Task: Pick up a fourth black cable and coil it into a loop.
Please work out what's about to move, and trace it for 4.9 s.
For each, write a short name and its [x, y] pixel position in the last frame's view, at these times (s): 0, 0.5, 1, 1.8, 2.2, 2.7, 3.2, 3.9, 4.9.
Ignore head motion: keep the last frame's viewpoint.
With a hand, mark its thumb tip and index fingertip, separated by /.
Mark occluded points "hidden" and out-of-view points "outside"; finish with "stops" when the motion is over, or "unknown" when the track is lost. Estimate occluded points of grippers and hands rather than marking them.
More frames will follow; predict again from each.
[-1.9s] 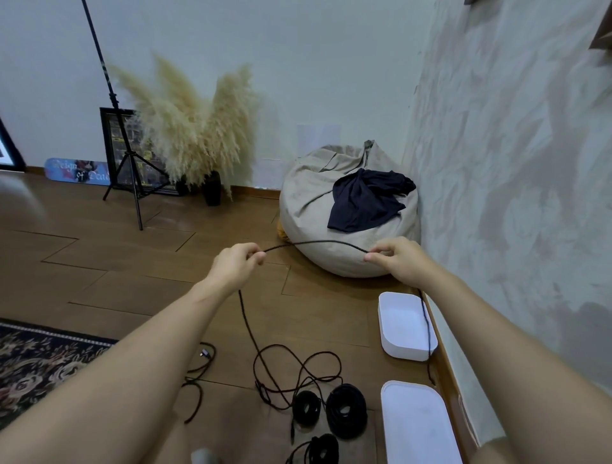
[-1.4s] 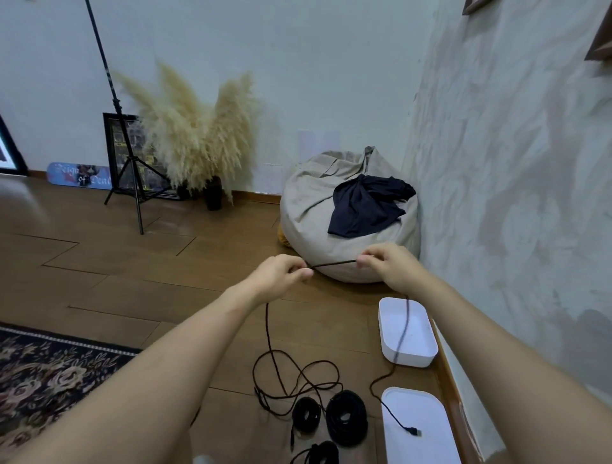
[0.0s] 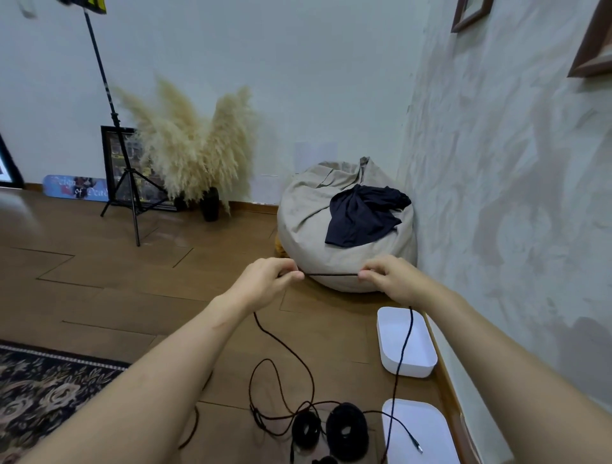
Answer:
left hand: [302, 271]/[294, 281] [314, 268]/[307, 279] [329, 272]/[322, 286] [323, 270]/[318, 279] [324, 269]/[321, 277] [307, 268]/[301, 279] [286, 265]/[283, 275] [317, 271]/[312, 282] [300, 267]/[300, 277]
right hand: [359, 272]/[360, 283] [343, 279]/[346, 286] [334, 273]/[332, 280] [339, 277]/[340, 283] [340, 273]/[335, 276] [359, 262]/[355, 270] [377, 271]/[375, 276] [346, 266]/[344, 277] [367, 262]/[365, 271]

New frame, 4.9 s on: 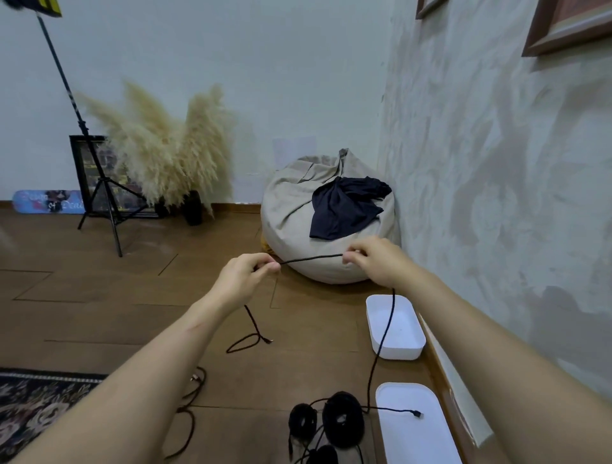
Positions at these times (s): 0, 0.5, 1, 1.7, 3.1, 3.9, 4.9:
thin black USB cable: [313, 257] [316, 264] [394, 328] [310, 268] [327, 267] [319, 269] [311, 277]
left hand: [279, 262]/[280, 272] [289, 269]/[289, 282] [300, 275]/[296, 290] [301, 272]/[300, 286] [327, 278]/[336, 285] [321, 260]/[334, 257] [315, 267]/[326, 275]
right hand: [345, 252]/[344, 261] [334, 267]/[335, 267] [315, 275]/[314, 273] [321, 265]/[324, 275] [339, 251]/[339, 255] [325, 246]/[319, 250] [319, 260]/[318, 267]

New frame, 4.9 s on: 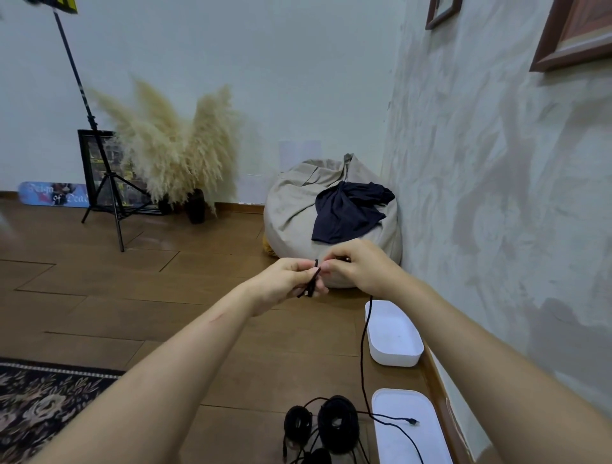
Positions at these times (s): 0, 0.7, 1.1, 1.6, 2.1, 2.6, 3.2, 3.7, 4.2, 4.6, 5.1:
thin black USB cable: [314, 279] [322, 268] [327, 268] [318, 252] [304, 259] [321, 276] [324, 284] [326, 277] [320, 289] [326, 278] [330, 260]
left hand: [318, 269]/[328, 278] [326, 266]/[334, 275] [332, 267]/[342, 272] [320, 234]/[333, 235] [307, 251]/[316, 253] [328, 266]/[334, 275] [323, 271]/[341, 275] [323, 269]/[339, 271] [327, 277]/[335, 282] [330, 280]/[338, 285] [334, 257]/[345, 257]
right hand: [322, 262]/[321, 270] [333, 250]/[325, 257] [332, 250]/[334, 249] [315, 266]/[304, 270] [314, 275]/[313, 283] [322, 266]/[322, 276] [326, 264]/[326, 272] [328, 259]/[327, 262] [326, 269]/[333, 269] [332, 260]/[330, 263] [333, 243]/[321, 242]

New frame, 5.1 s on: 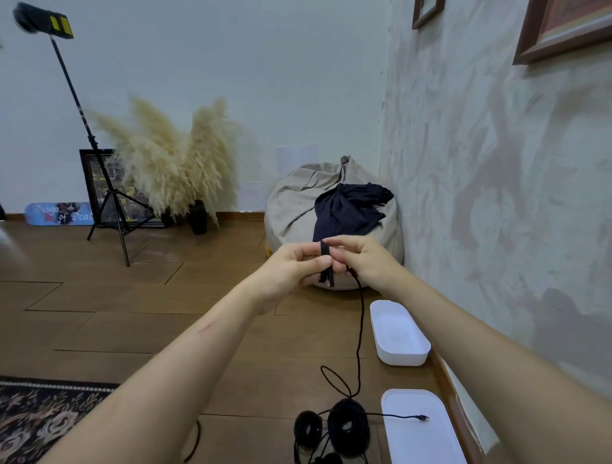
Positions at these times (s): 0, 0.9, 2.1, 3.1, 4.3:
thin black USB cable: [326, 263] [316, 277] [333, 283] [302, 248] [327, 282]
left hand: [329, 260]/[340, 259] [318, 270]/[330, 277] [336, 289]/[345, 291] [304, 245]/[311, 243] [332, 278]/[341, 285]
right hand: [328, 246]/[317, 246] [322, 265]/[320, 276] [333, 260]/[334, 260] [309, 275]/[305, 291] [330, 263]/[327, 272]

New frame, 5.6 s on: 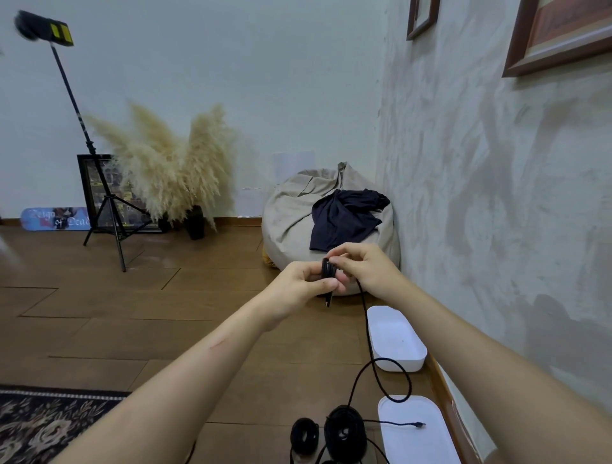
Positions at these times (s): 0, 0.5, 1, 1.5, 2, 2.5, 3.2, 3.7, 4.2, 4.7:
thin black USB cable: [328, 273] [301, 252] [312, 281] [320, 293] [323, 287] [321, 268] [296, 265] [320, 292] [307, 283] [309, 281]
left hand: [334, 281]/[343, 279] [308, 249]/[313, 244] [318, 270]/[328, 281] [329, 287]/[336, 298] [329, 283]/[338, 298] [327, 268]/[333, 281] [301, 268]/[309, 267] [327, 294]/[336, 298] [313, 276]/[319, 296] [312, 275]/[318, 296]
right hand: [332, 257]/[325, 258] [304, 280]/[297, 295] [318, 277]/[316, 287] [322, 275]/[325, 278] [326, 266]/[333, 267] [330, 265]/[319, 268] [302, 295]/[302, 307] [330, 284]/[325, 294] [329, 279]/[328, 273] [330, 280]/[322, 282]

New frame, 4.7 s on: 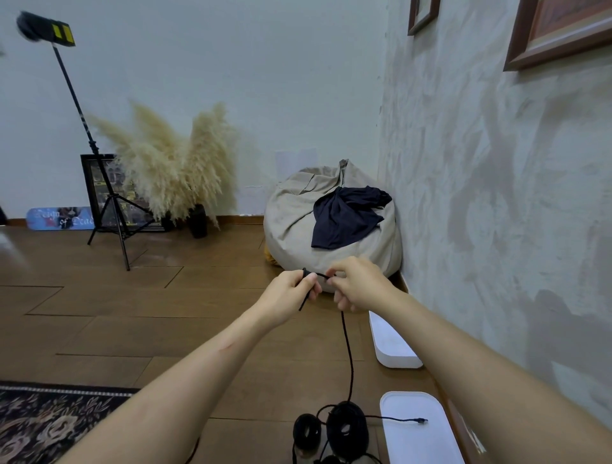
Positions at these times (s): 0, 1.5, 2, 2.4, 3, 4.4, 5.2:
thin black USB cable: [310, 277] [322, 264] [302, 254] [296, 254] [318, 278] [293, 243] [318, 269]
left hand: [312, 272]/[319, 292] [326, 259]/[337, 273] [307, 247]/[316, 243] [304, 258]/[311, 260] [328, 279]/[327, 293] [298, 238]/[305, 236] [329, 269]/[334, 273]
right hand: [330, 277]/[323, 278] [334, 246]/[329, 251] [303, 281]/[294, 285] [307, 279]/[316, 292] [325, 274]/[326, 283] [299, 277]/[298, 292] [329, 267]/[329, 277]

